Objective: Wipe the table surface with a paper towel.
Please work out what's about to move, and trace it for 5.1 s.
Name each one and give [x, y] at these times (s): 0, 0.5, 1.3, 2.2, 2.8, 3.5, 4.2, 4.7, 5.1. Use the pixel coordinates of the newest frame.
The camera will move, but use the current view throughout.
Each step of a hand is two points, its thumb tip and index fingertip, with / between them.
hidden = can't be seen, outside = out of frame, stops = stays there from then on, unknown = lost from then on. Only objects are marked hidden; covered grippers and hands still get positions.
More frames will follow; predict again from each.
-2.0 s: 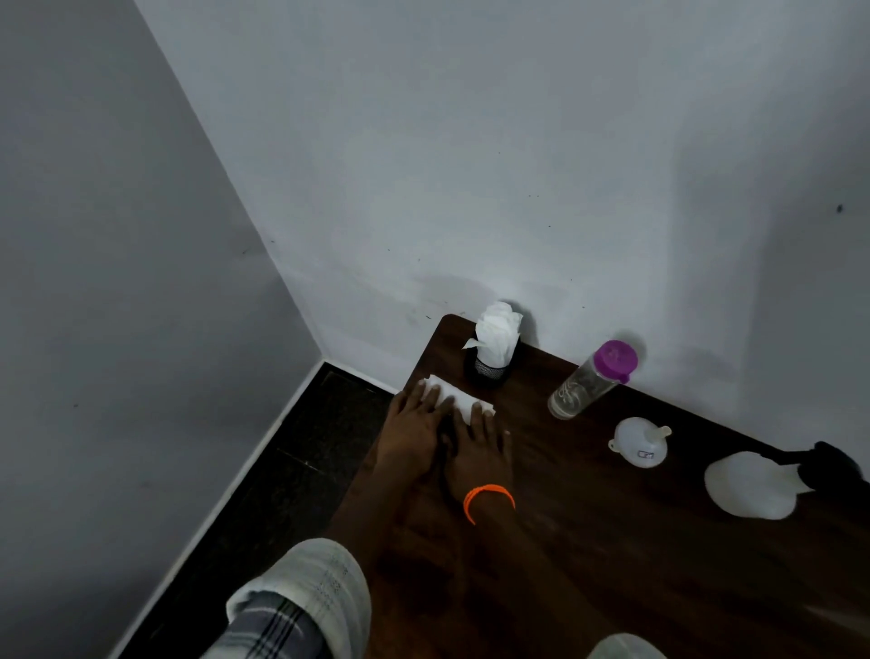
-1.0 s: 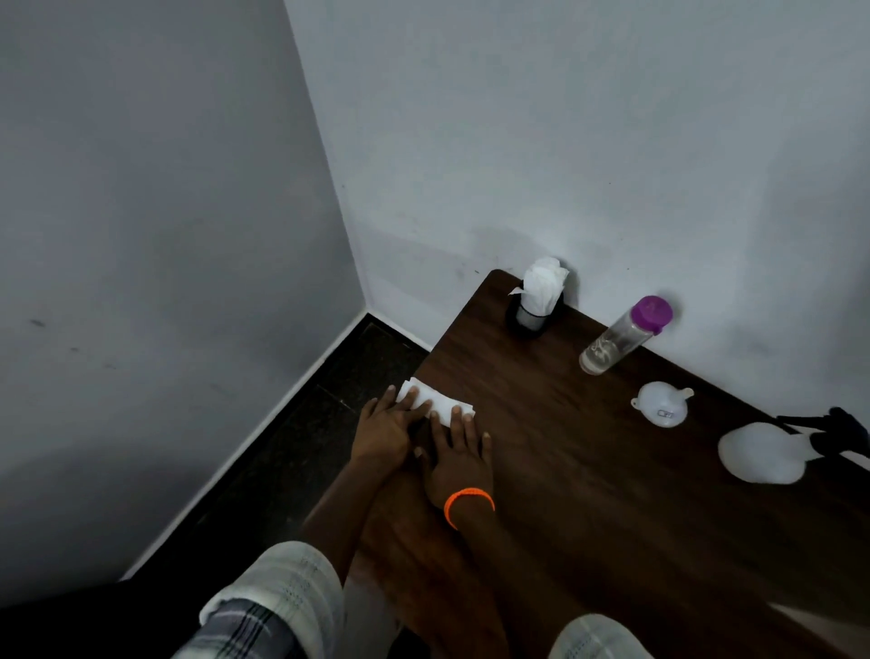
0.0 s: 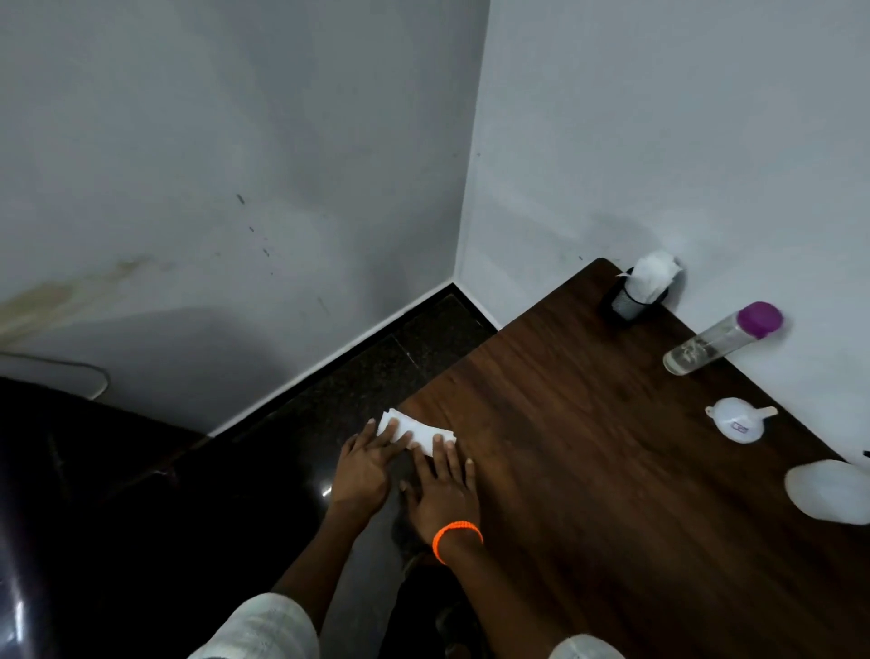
white paper towel: [417, 432] [463, 458] [593, 377] [666, 394] [586, 443] [511, 516] [595, 534] [647, 474] [697, 439]
left hand: [390, 469]/[410, 445] [444, 504]/[446, 488] [578, 400]/[586, 376] [645, 411]/[658, 392] [565, 467]/[574, 440] [478, 558]/[493, 536] [558, 572]/[570, 539] [622, 482]/[640, 466] [671, 446]/[690, 434]
right hand: [403, 492]/[414, 465] [448, 511]/[457, 481] [575, 407]/[588, 389] [641, 415]/[661, 405] [561, 474]/[579, 453] [489, 578]/[506, 539] [567, 580]/[584, 553] [626, 502]/[645, 486] [680, 459]/[697, 450]

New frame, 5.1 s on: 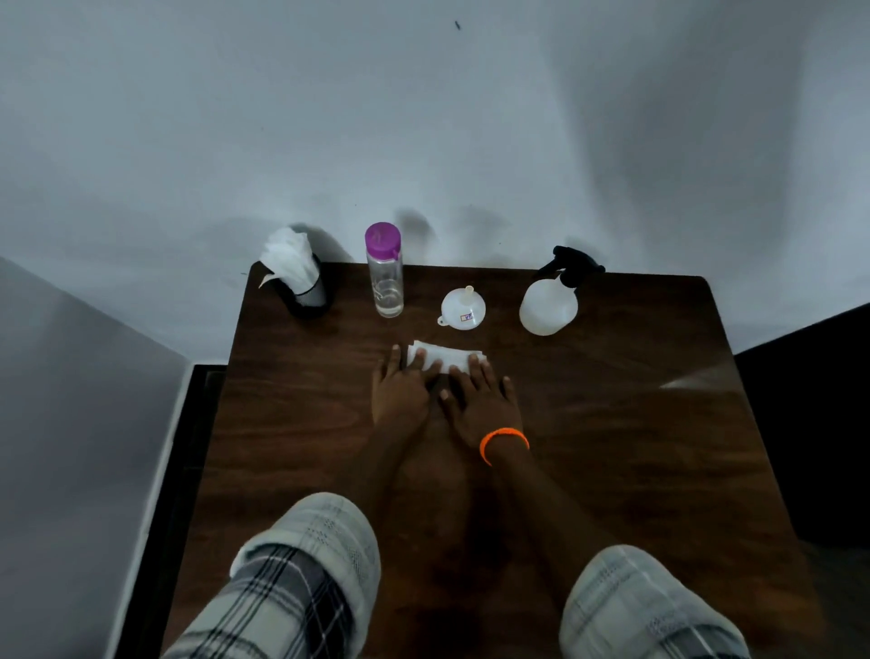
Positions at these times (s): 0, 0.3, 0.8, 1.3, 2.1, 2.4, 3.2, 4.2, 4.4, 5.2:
white paper towel: [446, 359] [460, 341] [487, 383] [488, 470] [551, 573] [546, 517] [538, 357] [603, 490] [619, 537] [634, 457]
left hand: [434, 384]/[440, 358] [451, 372]/[455, 341] [483, 417]/[481, 384] [484, 533]/[480, 495] [568, 653]/[545, 612] [578, 575]/[543, 518] [535, 381]/[521, 346] [612, 545]/[589, 500] [633, 614]/[607, 560] [649, 500]/[619, 468]
right hand: [447, 389]/[456, 363] [464, 371]/[471, 347] [488, 421]/[496, 390] [499, 523]/[498, 481] [573, 640]/[565, 601] [558, 564]/[556, 519] [540, 386]/[549, 355] [612, 537]/[612, 495] [634, 591]/[631, 546] [655, 492]/[647, 455]

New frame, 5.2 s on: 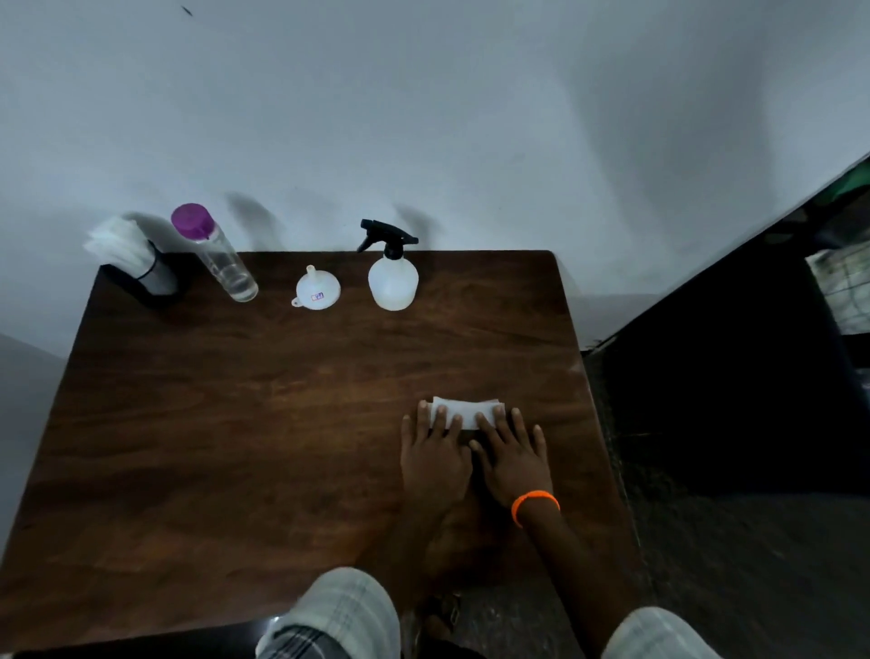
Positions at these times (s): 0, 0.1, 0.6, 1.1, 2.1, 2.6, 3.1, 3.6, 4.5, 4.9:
white paper towel: [465, 413] [456, 389] [458, 317] [518, 354] [527, 520] [386, 555] [207, 578] [135, 599] [434, 567] [515, 545]
left hand: [468, 449]/[456, 425] [463, 419]/[451, 394] [456, 340]/[454, 315] [521, 383]/[513, 355] [513, 585]/[507, 548] [364, 640]/[370, 590] outside/[202, 611] outside/[135, 630] [402, 656]/[411, 600] [498, 604]/[501, 554]
right hand: [477, 442]/[482, 412] [469, 416]/[476, 388] [474, 337]/[475, 318] [530, 374]/[533, 355] [526, 568]/[538, 548] [381, 632]/[406, 577] [217, 648]/[246, 592] outside/[178, 615] [448, 633]/[451, 584] [533, 597]/[533, 561]

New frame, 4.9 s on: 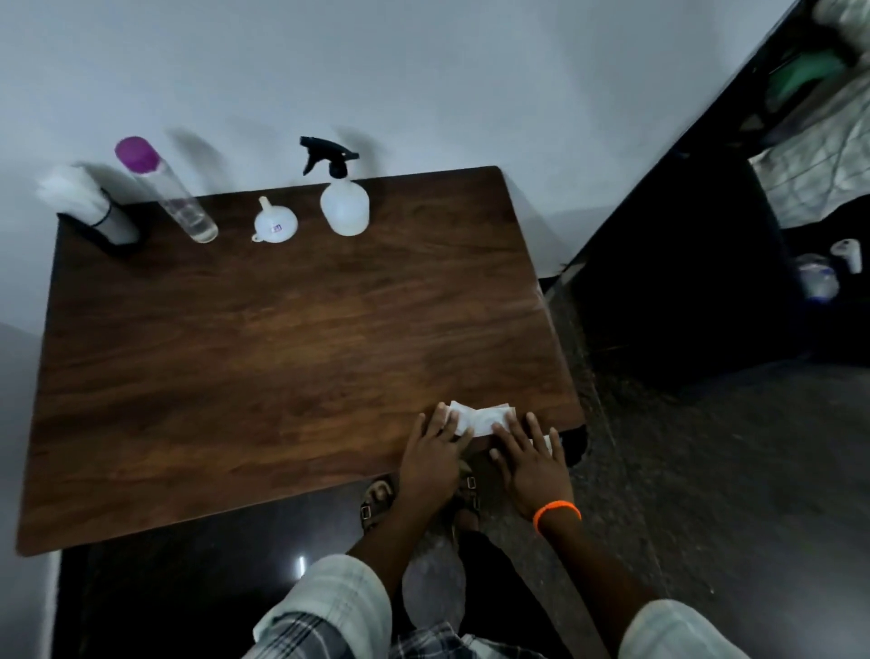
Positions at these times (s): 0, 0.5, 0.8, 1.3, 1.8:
white paper towel: [480, 420] [488, 412] [491, 412] [531, 415] [603, 431]
left hand: [466, 463]/[468, 428] [469, 444]/[468, 396] [483, 442]/[481, 403] [524, 428]/[532, 415] [595, 439]/[594, 440]
right hand: [498, 458]/[498, 433] [491, 439]/[499, 411] [480, 439]/[478, 411] [535, 431]/[541, 415] [596, 446]/[607, 435]

